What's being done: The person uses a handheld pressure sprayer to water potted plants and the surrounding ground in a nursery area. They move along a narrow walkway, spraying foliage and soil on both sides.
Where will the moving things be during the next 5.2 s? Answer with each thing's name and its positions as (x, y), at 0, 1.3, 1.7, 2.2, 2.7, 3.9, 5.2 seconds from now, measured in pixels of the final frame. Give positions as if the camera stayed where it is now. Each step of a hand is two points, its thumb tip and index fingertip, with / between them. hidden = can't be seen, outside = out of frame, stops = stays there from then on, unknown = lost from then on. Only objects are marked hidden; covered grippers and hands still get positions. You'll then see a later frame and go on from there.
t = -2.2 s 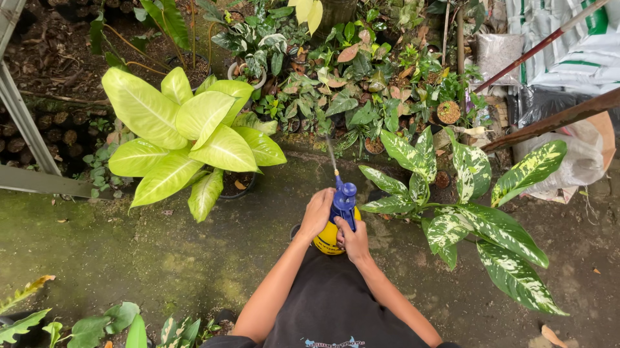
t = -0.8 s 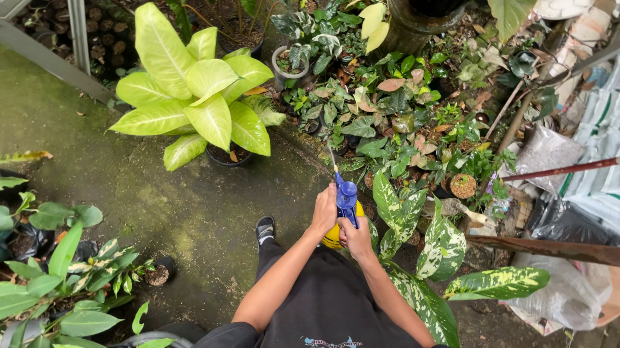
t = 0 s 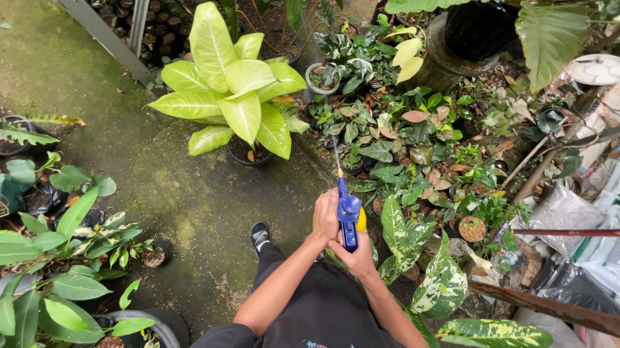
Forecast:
yellow and blue pressure sprayer: (348, 219) (221, 192) (197, 199) (191, 198) (234, 167) (305, 139) (310, 205)
left hand: (333, 193)/(339, 190) (191, 173)/(210, 174) (169, 178)/(186, 181) (162, 180)/(177, 183) (210, 148)/(224, 148) (301, 121)/(304, 122) (306, 185)/(296, 182)
right hand: (330, 243)/(344, 248) (231, 226)/(238, 224) (199, 233)/(207, 231) (200, 232)/(207, 229) (242, 204)/(251, 205) (306, 181)/(310, 174) (316, 229)/(314, 228)

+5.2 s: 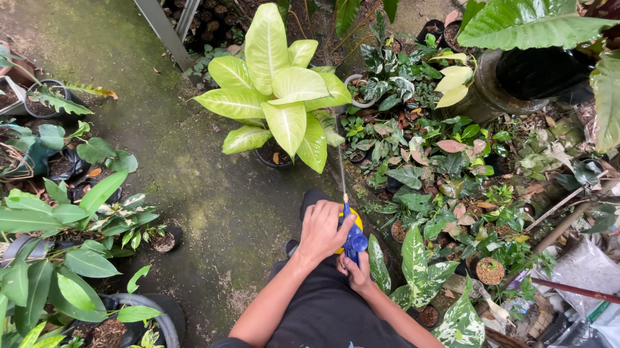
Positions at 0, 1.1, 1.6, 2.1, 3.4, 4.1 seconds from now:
yellow and blue pressure sprayer: (348, 235) (336, 227) (331, 226) (329, 225) (344, 225) (391, 170)
left hand: (353, 218)/(341, 211) (405, 244)/(385, 257) (382, 236)/(379, 238) (381, 226)/(372, 232) (335, 192)/(336, 200) (402, 149)/(403, 153)
right hand: (346, 258)/(343, 256) (341, 258)/(332, 250) (338, 253)/(329, 247) (338, 251)/(331, 248) (340, 251)/(342, 255) (379, 200)/(376, 206)

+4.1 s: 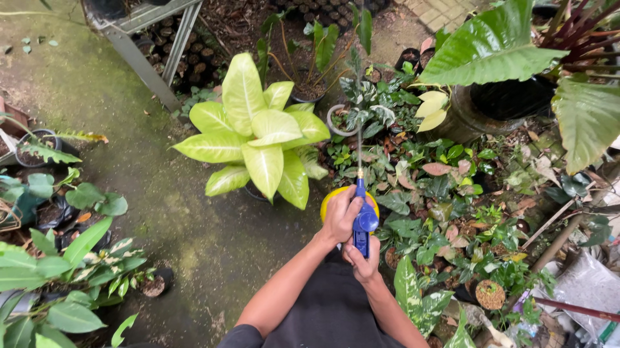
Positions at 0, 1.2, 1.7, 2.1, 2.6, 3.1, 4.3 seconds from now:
yellow and blue pressure sprayer: (356, 216) (409, 148) (413, 145) (410, 145) (411, 144) (390, 147) (387, 151)
left hand: (361, 199)/(365, 200) (426, 126)/(422, 132) (433, 121)/(428, 130) (425, 121)/(421, 129) (423, 117)/(423, 128) (392, 119)/(395, 129) (392, 123)/(394, 133)
right hand: (350, 245)/(349, 250) (391, 179)/(398, 185) (396, 176)/(401, 182) (393, 175)/(398, 182) (396, 175)/(401, 182) (383, 180)/(391, 185) (382, 184)/(388, 188)

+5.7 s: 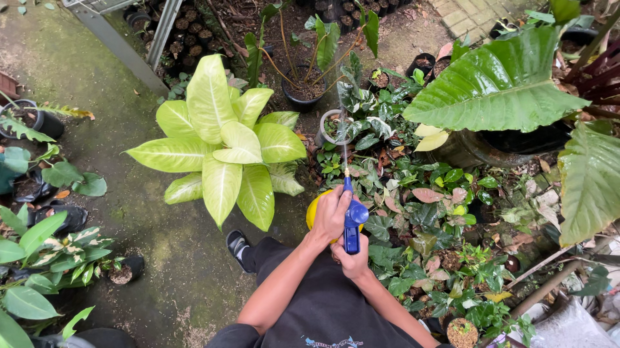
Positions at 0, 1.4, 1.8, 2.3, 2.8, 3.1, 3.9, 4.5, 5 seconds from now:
yellow and blue pressure sprayer: (346, 216) (345, 218) (313, 221) (278, 254) (246, 337) outside outside outside outside
left hand: (348, 191)/(351, 198) (345, 193)/(350, 200) (302, 198)/(313, 203) (260, 234)/(275, 237) (223, 322)/(240, 319) (242, 339)/(251, 343) outside (290, 345)/(295, 347) outside
right hand: (335, 244)/(341, 252) (332, 246)/(340, 255) (312, 252)/(321, 259) (280, 282)/(290, 290) outside outside outside outside outside

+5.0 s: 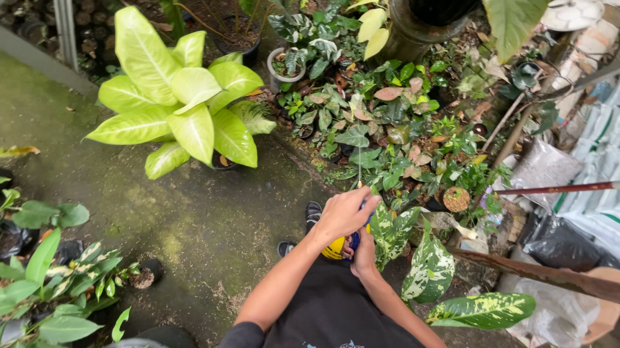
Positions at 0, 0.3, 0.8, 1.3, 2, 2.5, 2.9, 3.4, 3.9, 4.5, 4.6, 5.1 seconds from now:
yellow and blue pressure sprayer: (345, 242) (346, 235) (338, 259) (335, 262) (329, 260) (325, 266) (320, 268) (312, 254) (299, 215) (286, 183) (279, 182) (231, 199)
left hand: (373, 199)/(365, 203) (405, 202)/(373, 216) (424, 261)/(392, 261) (418, 272)/(389, 269) (418, 269)/(388, 267) (412, 276)/(382, 275) (377, 270)/(357, 272) (280, 219)/(290, 221) (263, 198)/(279, 191) (264, 155)/(279, 159) (253, 156)/(270, 159) (183, 189)/(205, 185)
right hand: (363, 223)/(351, 238) (359, 229)/(351, 243) (349, 267)/(341, 269) (341, 273)/(339, 275) (335, 271)/(332, 272) (333, 275)/(328, 283) (334, 276)/(329, 278) (311, 276)/(316, 278) (303, 248)/(308, 246) (300, 213)/(307, 209) (299, 214)/(304, 209) (251, 213)/(257, 216)

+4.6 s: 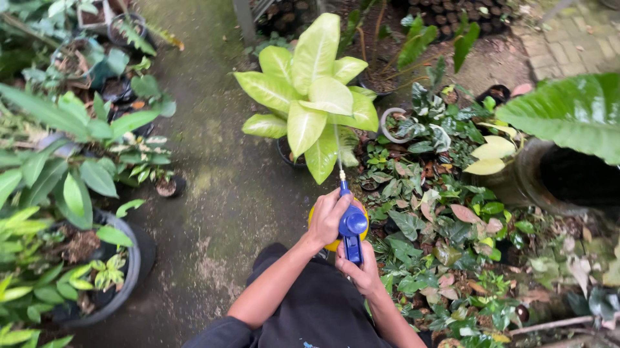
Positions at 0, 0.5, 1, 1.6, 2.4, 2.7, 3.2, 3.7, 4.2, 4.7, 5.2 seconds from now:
yellow and blue pressure sprayer: (346, 225) (298, 204) (221, 185) (176, 157) (149, 48) (141, 31) outside outside outside outside outside
left hand: (348, 194)/(355, 204) (276, 172)/(290, 180) (196, 154)/(212, 163) (153, 126)/(170, 137) (122, 13)/(140, 30) outside/(135, 16) outside outside outside outside outside
right hand: (339, 261)/(343, 259) (301, 226)/(302, 231) (220, 190)/(232, 201) (180, 168)/(190, 180) (152, 62)/(162, 74) (145, 45)/(155, 54) (99, 5)/(107, 14) outside outside outside outside

